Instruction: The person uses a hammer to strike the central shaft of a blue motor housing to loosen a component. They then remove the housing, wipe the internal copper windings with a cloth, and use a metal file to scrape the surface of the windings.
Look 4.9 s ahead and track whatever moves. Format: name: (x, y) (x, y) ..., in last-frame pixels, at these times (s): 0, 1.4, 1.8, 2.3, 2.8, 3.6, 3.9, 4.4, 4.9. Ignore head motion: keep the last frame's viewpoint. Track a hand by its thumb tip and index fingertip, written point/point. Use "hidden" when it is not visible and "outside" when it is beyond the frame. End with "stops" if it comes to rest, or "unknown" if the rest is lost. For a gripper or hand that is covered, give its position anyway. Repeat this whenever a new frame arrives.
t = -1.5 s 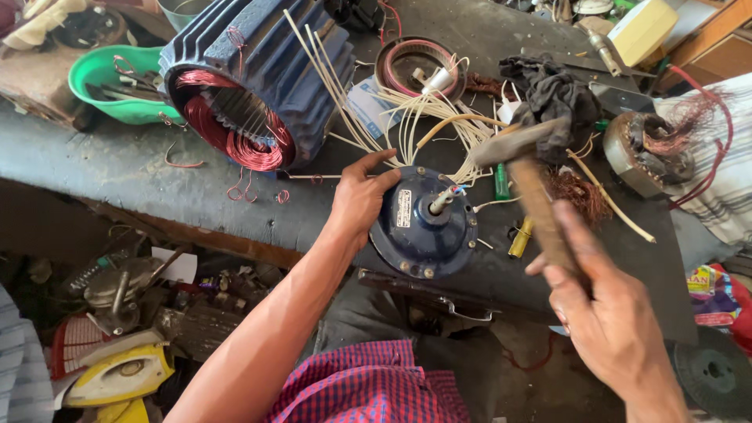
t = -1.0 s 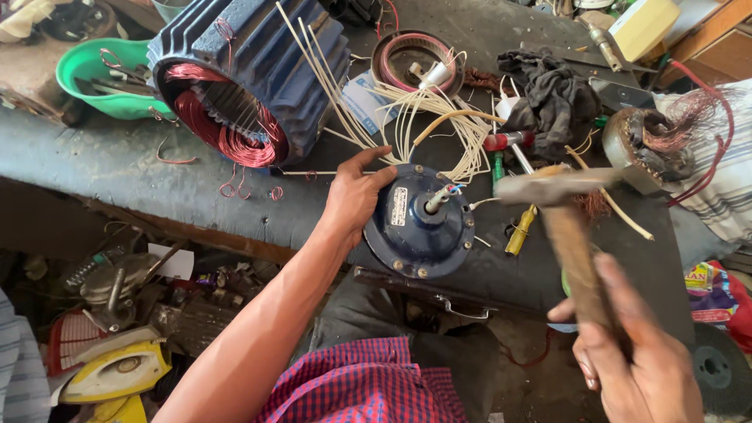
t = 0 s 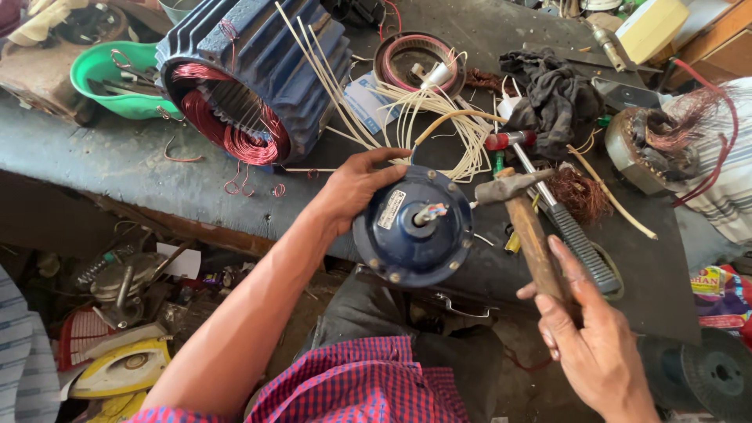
round blue motor housing with shaft: (414, 227) (410, 225) (410, 226) (411, 230) (416, 221) (416, 256) (423, 262) stops
small wooden-handled hammer: (535, 247) (501, 278) (499, 285) (528, 268) (538, 231) (539, 251) stops
left hand: (404, 169)/(413, 157) (411, 270)/(431, 166) (410, 270)/(436, 170) (412, 272)/(440, 173) (424, 201)/(413, 160) (385, 210)/(444, 220) (392, 214)/(450, 229) (401, 221)/(454, 231) (403, 218)/(457, 237)
right hand: (544, 303)/(557, 244) (526, 337)/(533, 275) (520, 335)/(525, 278) (540, 319)/(550, 264) (531, 259)/(551, 214) (401, 314)/(457, 242) (408, 312)/(453, 260) (402, 321)/(471, 251) (418, 307)/(439, 268)

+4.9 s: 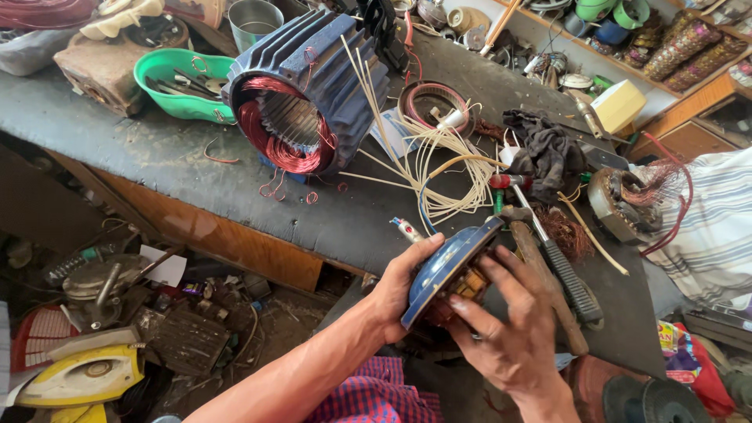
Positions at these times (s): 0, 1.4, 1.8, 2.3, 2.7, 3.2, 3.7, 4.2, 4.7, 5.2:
round blue motor housing with shaft: (452, 275) (435, 254) (442, 261) (442, 247) (433, 245) (427, 238) (437, 227) (423, 248) (436, 244) (434, 237)
left hand: (434, 233)/(477, 256) (448, 237)/(439, 183) (459, 255)/(446, 185) (449, 272)/(436, 189) (430, 271)/(427, 185) (422, 264)/(421, 188) (414, 228)/(430, 194) (409, 248)/(414, 190) (422, 239)/(429, 186) (417, 235)/(426, 183)
right hand: (443, 312)/(475, 272) (461, 311)/(488, 261) (446, 314)/(481, 268) (455, 266)/(453, 248) (466, 279)/(460, 265) (449, 275)/(446, 263) (434, 250)/(436, 239) (456, 274)/(464, 255) (463, 317)/(469, 297) (455, 377)/(463, 353)

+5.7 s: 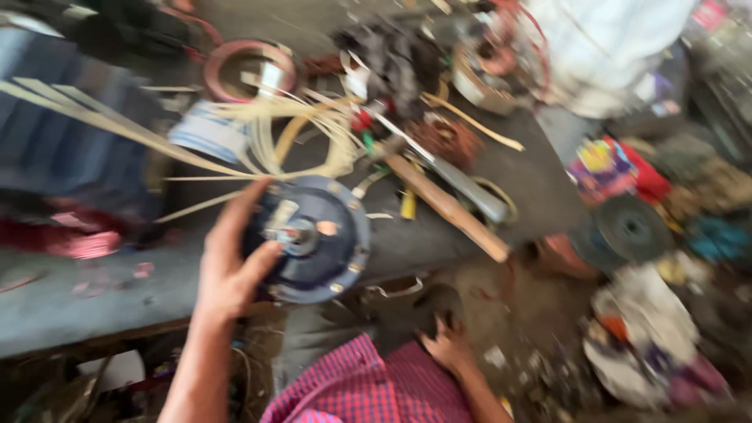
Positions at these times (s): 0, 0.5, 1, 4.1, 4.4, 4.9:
left hand: (280, 247)/(261, 180) (278, 245)/(257, 178) (276, 253)/(254, 183) (279, 248)/(263, 184) (281, 248)/(262, 184) (288, 233)/(257, 190)
right hand: (415, 332)/(437, 307) (412, 315)/(434, 290) (409, 315)/(435, 286) (516, 264)/(532, 256) (586, 209)/(611, 201) (436, 98)/(406, 76)

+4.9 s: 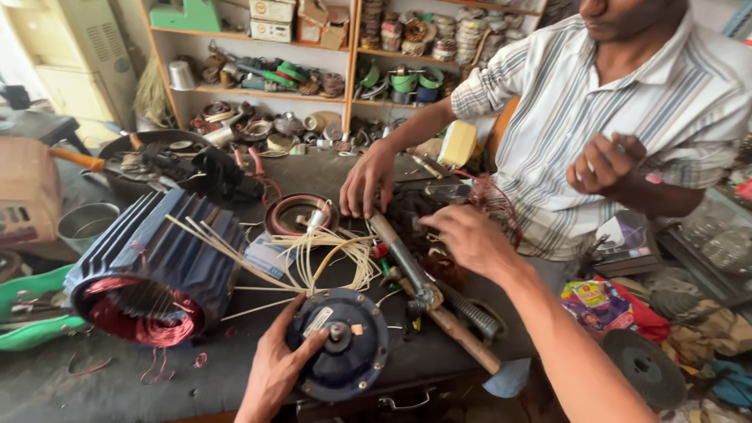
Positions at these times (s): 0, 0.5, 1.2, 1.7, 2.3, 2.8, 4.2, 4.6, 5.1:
large sledge hammer with black-wrapped grip: (399, 253) (397, 245) (441, 377) (432, 373) (460, 323) (461, 315) (438, 356) (445, 313) (470, 371)
left hand: (324, 332)/(302, 296) (321, 321)/(312, 299) (327, 317)/(321, 300) (328, 310)/(309, 291) (330, 309)/(304, 287) (328, 307)/(299, 282) (327, 306)/(293, 277) stops
right hand: (442, 234)/(420, 219) (389, 247)/(385, 218) outside/(452, 362) (447, 411)/(443, 352) (475, 365)/(472, 291) (471, 352)/(464, 286) (448, 401)/(439, 341) (445, 359)/(437, 286) (498, 417)/(477, 344)

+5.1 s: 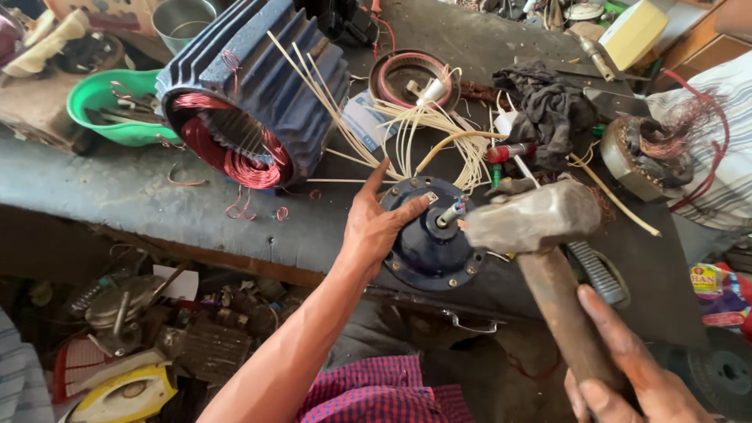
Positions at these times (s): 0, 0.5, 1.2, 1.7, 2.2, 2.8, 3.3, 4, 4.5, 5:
round blue motor housing with shaft: (432, 234) (430, 228) (434, 232) (436, 228) (438, 225) (438, 227) (438, 227) (444, 224) (435, 230) (443, 237)
large sledge hammer with black-wrapped grip: (570, 329) (564, 314) (616, 249) (589, 289) (552, 289) (609, 262) (604, 231) (602, 243) (555, 278) (535, 281)
left hand: (430, 202)/(388, 159) (429, 200)/(386, 156) (431, 202)/(389, 157) (425, 193)/(387, 158) (400, 179)/(389, 155) (401, 184)/(388, 157) (401, 187)/(385, 158) (404, 186)/(385, 156) (420, 175)/(415, 148) (459, 282)/(422, 177)
right hand: (583, 384)/(587, 302) (562, 367)/(560, 286) (595, 290)/(607, 199) (598, 339)/(603, 270) (548, 343)/(546, 259) (620, 316)/(632, 243) (604, 269)/(611, 194) (577, 275)/(601, 198) (556, 312)/(551, 250) (538, 313)/(532, 250)

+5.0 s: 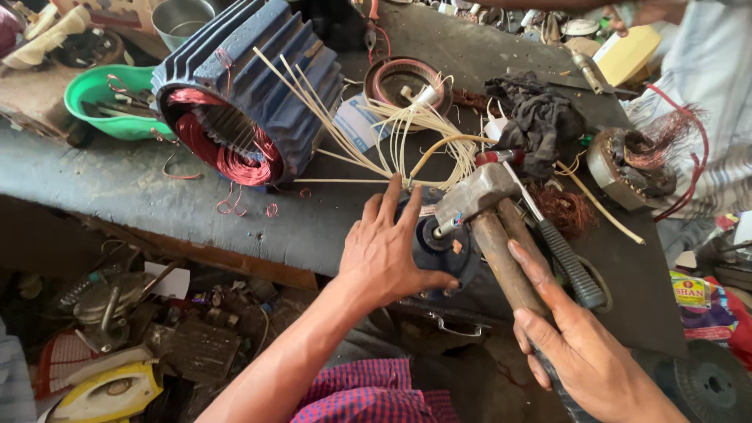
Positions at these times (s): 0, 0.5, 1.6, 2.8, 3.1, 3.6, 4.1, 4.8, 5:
round blue motor housing with shaft: (432, 243) (431, 246) (444, 248) (444, 249) (431, 246) (407, 271) (396, 261) (398, 274) (400, 274)
large sledge hammer with black-wrapped grip: (519, 288) (629, 231) (531, 297) (629, 307) (642, 336) stops
left hand: (447, 287)/(413, 185) (439, 290)/(421, 181) (444, 289)/(457, 179) (461, 224)/(451, 174) (404, 185)/(449, 205) (392, 211)/(440, 235) (379, 206)/(432, 238) (382, 215)/(434, 242) (382, 219)/(432, 245)
right hand: (523, 320)/(519, 258) (608, 276)/(624, 192) (529, 326)/(533, 263) (612, 322)/(633, 265) (614, 310)/(647, 253) (437, 291)/(420, 264) (431, 358)/(440, 364) (415, 299)/(444, 245) (418, 295)/(441, 244)

